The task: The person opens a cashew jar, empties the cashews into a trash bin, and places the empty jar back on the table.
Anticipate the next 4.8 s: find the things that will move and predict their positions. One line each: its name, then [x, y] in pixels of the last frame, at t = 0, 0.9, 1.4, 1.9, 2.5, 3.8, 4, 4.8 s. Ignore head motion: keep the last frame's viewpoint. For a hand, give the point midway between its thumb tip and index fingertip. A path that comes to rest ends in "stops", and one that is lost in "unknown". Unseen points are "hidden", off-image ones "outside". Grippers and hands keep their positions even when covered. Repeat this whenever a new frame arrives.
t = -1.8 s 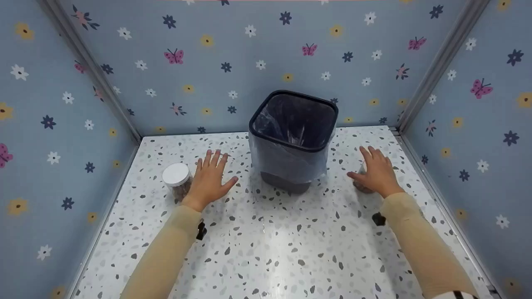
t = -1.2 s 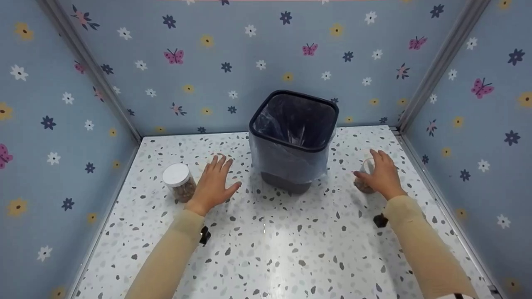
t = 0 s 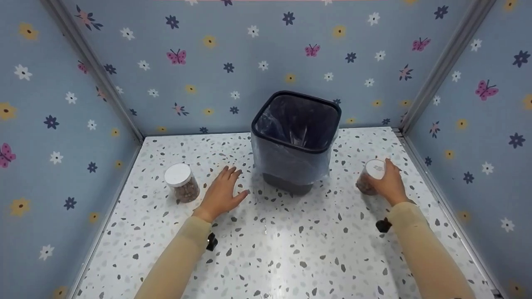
clear plastic cashew jar: [367, 182] [368, 182] [367, 182] [363, 184] [356, 187] [343, 197] [341, 198] [331, 203]
white round jar lid: [376, 169] [376, 169] [375, 170] [372, 171] [364, 174] [353, 184] [351, 184] [342, 189]
left hand: [238, 176] [241, 179] [244, 180] [245, 180] [245, 181] [249, 187] [250, 187] [254, 189]
right hand: [371, 164] [368, 166] [367, 167] [365, 167] [358, 171] [344, 181] [343, 181] [334, 186]

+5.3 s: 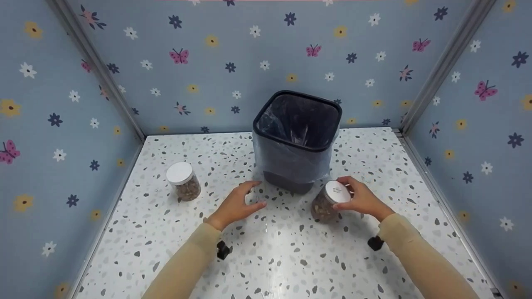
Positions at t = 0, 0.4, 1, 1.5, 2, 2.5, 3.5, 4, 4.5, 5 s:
clear plastic cashew jar: [326, 205] [321, 207] [314, 208] [308, 209] [305, 211] [301, 210] [297, 209] [293, 209] [290, 208] [289, 208]
white round jar lid: [338, 192] [334, 194] [328, 196] [323, 198] [319, 199] [317, 199] [312, 200] [309, 200] [306, 201] [304, 201]
left hand: [258, 189] [260, 189] [263, 191] [266, 193] [269, 195] [272, 197] [278, 201] [282, 204] [285, 205] [286, 206]
right hand: [329, 190] [324, 192] [319, 194] [313, 195] [310, 197] [308, 196] [303, 197] [300, 198] [298, 198] [295, 198]

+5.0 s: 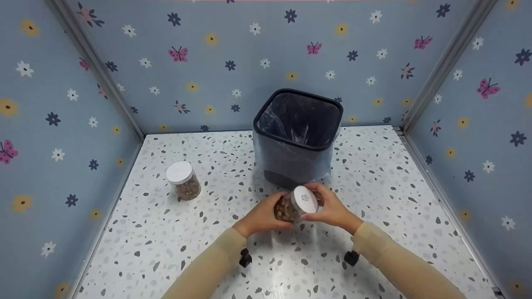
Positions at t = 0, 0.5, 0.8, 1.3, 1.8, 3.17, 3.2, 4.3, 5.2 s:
right hand: [296, 198] [295, 198] [295, 197] [292, 199] [289, 201] stops

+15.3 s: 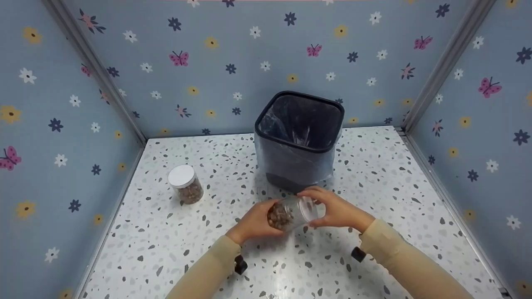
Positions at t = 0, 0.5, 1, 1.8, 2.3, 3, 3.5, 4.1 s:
white round jar lid: [308, 209] [311, 208] [315, 207] [320, 206] [322, 207] [328, 205] [333, 204] [338, 202]
right hand: [297, 206] [301, 204] [304, 203] [309, 203] [312, 203] [316, 202] [322, 199] [328, 197]

